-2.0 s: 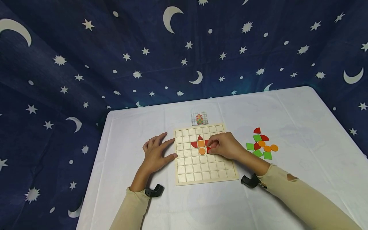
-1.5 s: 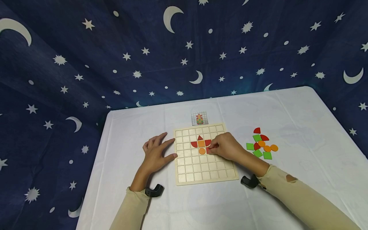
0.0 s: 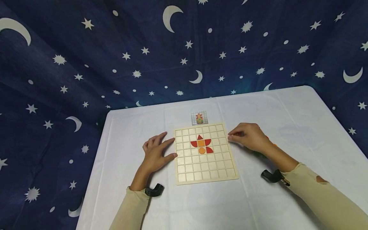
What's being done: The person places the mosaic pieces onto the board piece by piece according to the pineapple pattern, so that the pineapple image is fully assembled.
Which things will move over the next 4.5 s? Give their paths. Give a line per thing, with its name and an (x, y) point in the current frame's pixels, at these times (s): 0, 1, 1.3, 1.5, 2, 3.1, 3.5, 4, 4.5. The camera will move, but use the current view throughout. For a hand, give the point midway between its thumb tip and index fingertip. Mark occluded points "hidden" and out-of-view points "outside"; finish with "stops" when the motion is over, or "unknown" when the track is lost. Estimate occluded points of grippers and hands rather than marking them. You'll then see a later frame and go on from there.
red quarter-circle tile: hidden (257, 131) (257, 130) (250, 129) (226, 136) (196, 151) stops
right hand: (230, 138) (259, 131) (258, 131) (251, 132) (226, 139) (198, 151) stops

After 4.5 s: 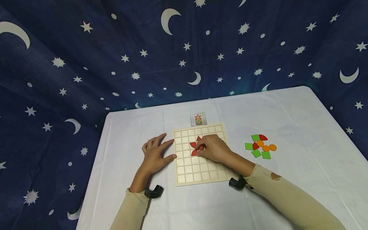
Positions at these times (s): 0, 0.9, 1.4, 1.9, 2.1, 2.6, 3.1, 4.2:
right hand: (197, 153) (234, 138) (261, 135) (260, 138) (259, 138) (262, 137) (264, 138) (260, 135)

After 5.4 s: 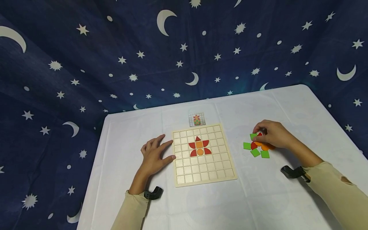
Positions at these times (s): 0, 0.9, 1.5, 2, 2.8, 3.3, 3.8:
green square tile: (254, 136) (226, 142) (205, 157) (202, 159) stops
right hand: (256, 137) (226, 144) (206, 157) (203, 160) (204, 161) (217, 152) (250, 141)

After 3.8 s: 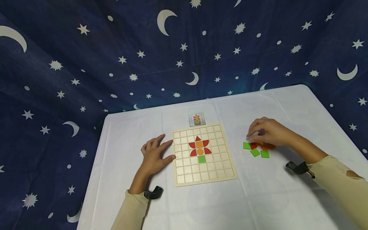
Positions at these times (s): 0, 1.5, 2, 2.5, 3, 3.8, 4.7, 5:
orange circle tile: hidden (253, 136) (234, 140) (214, 153) (209, 158) stops
right hand: (250, 141) (253, 138) (233, 143) (215, 153) (211, 158) (212, 160) (235, 145) (255, 144)

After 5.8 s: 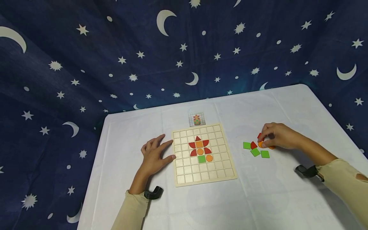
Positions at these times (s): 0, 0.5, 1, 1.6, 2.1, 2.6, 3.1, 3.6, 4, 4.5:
orange circle tile: (262, 144) (257, 139) (230, 138) (212, 148) (196, 157) (194, 160) stops
right hand: (263, 146) (259, 141) (229, 141) (206, 151) (196, 158) (193, 161) (194, 161) (196, 162) (209, 155) (253, 144)

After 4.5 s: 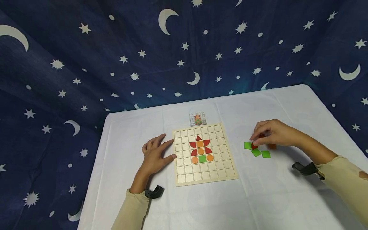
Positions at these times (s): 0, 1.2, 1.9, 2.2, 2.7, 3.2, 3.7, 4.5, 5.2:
orange circle tile: (273, 146) (264, 139) (216, 155) (206, 164) (204, 167) stops
right hand: (254, 144) (264, 143) (217, 156) (208, 165) (204, 168) (206, 170) (212, 162) (249, 147) (247, 149)

